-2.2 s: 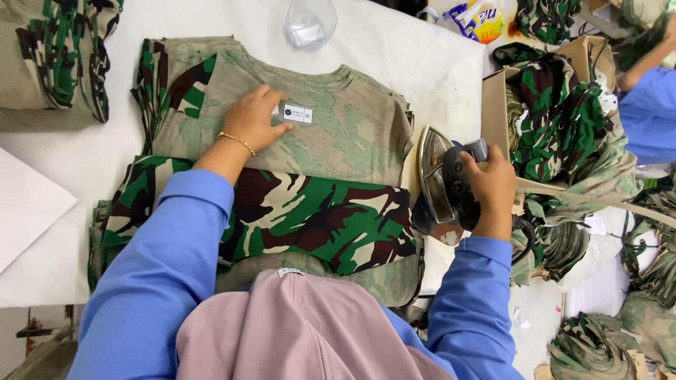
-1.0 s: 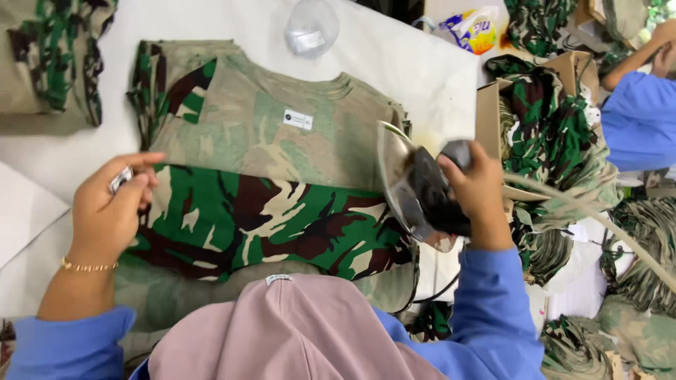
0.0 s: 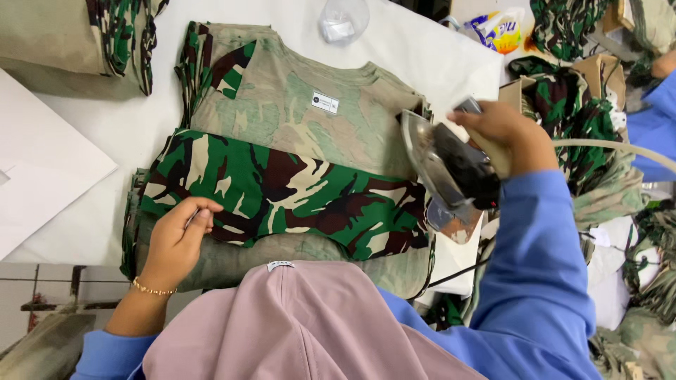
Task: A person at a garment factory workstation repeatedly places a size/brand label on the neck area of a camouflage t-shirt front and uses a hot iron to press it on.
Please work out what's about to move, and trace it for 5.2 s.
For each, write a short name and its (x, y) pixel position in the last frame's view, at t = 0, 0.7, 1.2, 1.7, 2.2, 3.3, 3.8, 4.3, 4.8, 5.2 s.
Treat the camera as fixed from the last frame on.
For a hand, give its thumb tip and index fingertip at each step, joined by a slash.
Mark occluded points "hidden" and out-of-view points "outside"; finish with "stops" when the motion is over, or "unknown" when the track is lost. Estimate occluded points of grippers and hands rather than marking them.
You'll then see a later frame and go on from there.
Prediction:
steam iron: (452, 164) (473, 185) stops
bunch of white labels: (192, 217) (324, 234) (339, 222) (213, 207) hidden hidden (302, 174) (308, 220) (304, 214) (318, 198)
camouflage shirt panel: (290, 195) (292, 187) (293, 187) (300, 198) (318, 121) (318, 110) (308, 111) stops
left hand: (202, 210)/(219, 211) (332, 235)/(334, 229) (339, 223)/(340, 221) (207, 218)/(217, 203) (220, 61)/(219, 59) (301, 93)/(315, 76) (303, 151)/(329, 157) (307, 194)/(324, 198) (311, 186)/(326, 188) (322, 199)/(323, 192)
right hand: (451, 114)/(464, 121) (361, 245)/(367, 232) (355, 249)/(365, 228) (377, 237)/(378, 233) (415, 120)/(415, 123) (321, 126)/(327, 90) (336, 189)/(335, 176) (320, 217)/(322, 200) (339, 201)/(344, 194) (343, 190)/(348, 174)

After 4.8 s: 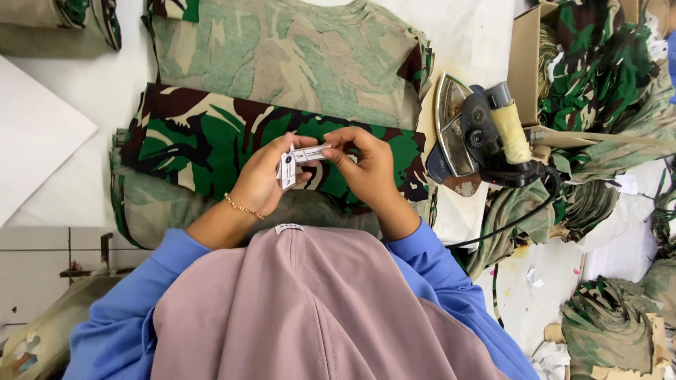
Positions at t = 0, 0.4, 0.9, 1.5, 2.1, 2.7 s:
bunch of white labels: (289, 167) (304, 150) (291, 161) (288, 157) (264, 121) (283, 45)
white size label: (313, 153) (319, 142) (319, 155) (320, 158) (313, 73) (308, 42)
left hand: (293, 136)/(312, 139) (308, 150)/(310, 144) (317, 174)/(317, 149) (311, 161)/(313, 152) (264, 114)/(271, 117) (293, 55)/(294, 34)
right hand: (323, 150)/(327, 142) (324, 136)/(328, 118) (327, 146)/(324, 151) (325, 152)/(324, 156) (320, 79)/(325, 77) (316, 58)/(320, 37)

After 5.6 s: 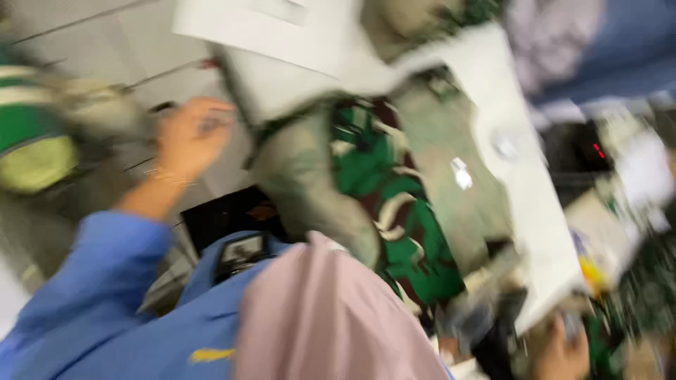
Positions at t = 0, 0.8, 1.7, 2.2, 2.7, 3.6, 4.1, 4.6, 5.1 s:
steam iron: (496, 317) (470, 185) (505, 316) hidden hidden (516, 323) stops
bunch of white labels: (209, 125) (219, 149) (179, 241) (289, 191) (335, 203) (388, 198) (395, 201) (395, 207) (404, 216)
camouflage shirt panel: (391, 201) (391, 201) (391, 201) (391, 201) (391, 201) (408, 192) (411, 194) stops
left hand: (227, 129)/(235, 116) (232, 151)/(236, 141) (183, 245)/(184, 246) (296, 196)/(301, 189) (340, 210)/(346, 204) (391, 206)/(398, 204) (397, 208)/(398, 207) (397, 209)/(394, 210) (406, 225)/(405, 216)
right hand: (556, 306)/(558, 302) (491, 143)/(495, 166) (529, 304)/(538, 323) unknown

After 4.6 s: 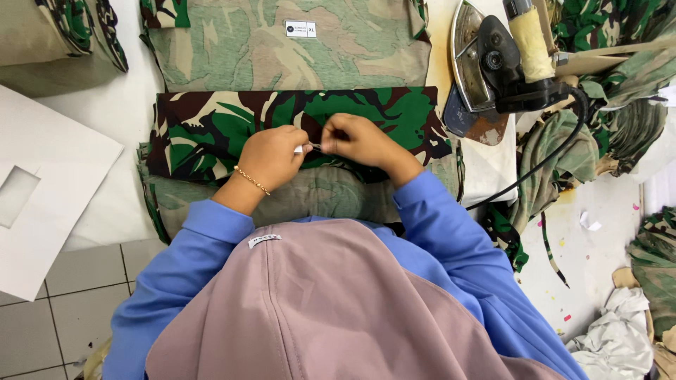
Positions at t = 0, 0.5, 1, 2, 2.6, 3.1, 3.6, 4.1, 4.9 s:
bunch of white labels: (299, 149) (312, 144) (189, 96) (276, 51) (230, 65) (273, 110) (272, 157) (266, 117) (267, 57)
white size label: hidden hidden hidden hidden hidden hidden (295, 151) (307, 112) (300, 40)
camouflage shirt panel: (298, 118) (297, 113) (309, 93) (295, 44) (289, 45) (284, 39) stops
left hand: (302, 149)/(302, 151) (324, 147)/(314, 143) (208, 100)/(204, 89) (271, 45)/(276, 47) (222, 67)/(242, 48) (270, 75)/(290, 91) (289, 160)/(288, 150) (291, 112)/(293, 101) (282, 60)/(278, 48)
right hand: (317, 149)/(325, 140) (359, 154)/(356, 143) (426, 85)/(423, 78) (331, 55)/(324, 43) (338, 85)/(349, 48) (287, 101)/(290, 85) (305, 155)/(309, 147) (317, 111)/(318, 107) (292, 37)/(287, 16)

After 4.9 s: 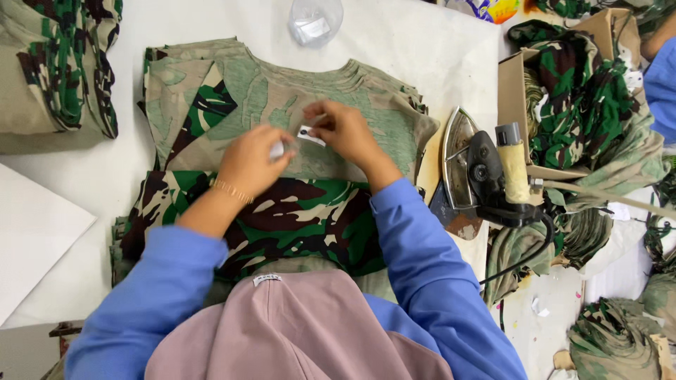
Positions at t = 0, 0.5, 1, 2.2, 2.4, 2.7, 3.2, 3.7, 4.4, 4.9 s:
steam iron: (484, 169) (484, 169) (484, 169) (407, 156) (326, 124) (320, 112) (479, 180) (492, 183) stops
bunch of white labels: (277, 150) (285, 125) (284, 126) (170, 252) (180, 267) (220, 245) (206, 227) (174, 97) (246, 274) (275, 283)
white size label: (312, 135) (308, 123) (308, 121) stops
camouflage shirt panel: (290, 116) (290, 116) (290, 116) (290, 116) (290, 116) (290, 116) (290, 116) (294, 122) (295, 99) (295, 99)
left hand: (292, 156)/(290, 143) (296, 134)/(295, 111) (293, 133)/(294, 110) (186, 241)/(188, 226) (188, 257)/(202, 243) (223, 240)/(242, 226) (201, 233)/(226, 210) (164, 104)/(173, 76) (249, 282)/(243, 272) (284, 287)/(287, 275)
right hand: (305, 134)/(304, 115) (316, 134)/(319, 118) (314, 132)/(317, 115) (403, 131)/(422, 111) (294, 92)/(321, 80) (293, 75)/(316, 58) (480, 146)/(500, 142) (372, 186)/(377, 154) (310, 299)/(304, 288) (340, 258)/(351, 253)

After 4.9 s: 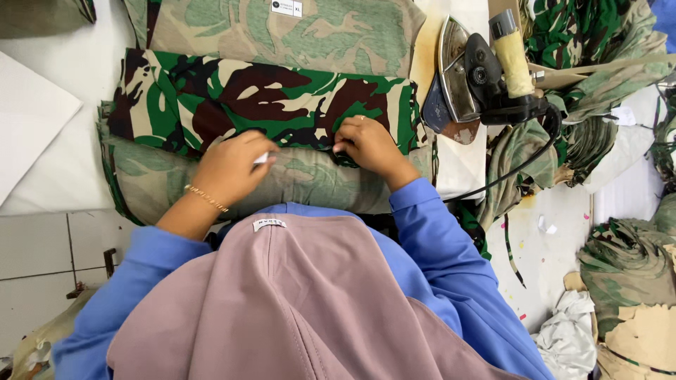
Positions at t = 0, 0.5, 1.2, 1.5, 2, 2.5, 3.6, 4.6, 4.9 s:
bunch of white labels: (262, 158) (287, 134) (195, 2) outside (260, 38) outside (252, 6) (265, 8) (267, 20)
camouflage shirt panel: (264, 103) (277, 103) (287, 54) (286, 29) (278, 9) (273, 19) (288, 25) (278, 20) (278, 20)
left hand: (271, 162)/(274, 153) (282, 140)/(282, 131) (215, 11)/(192, 12) outside (263, 34)/(265, 25) outside (270, 16)/outside (267, 14)/(267, 3) (282, 29)/outside
right hand: (329, 149)/(340, 144) (338, 142)/(347, 126) (360, 31)/(371, 30) outside (300, 38)/(293, 10) (292, 20)/outside (327, 2)/outside outside (300, 23)/(305, 1)

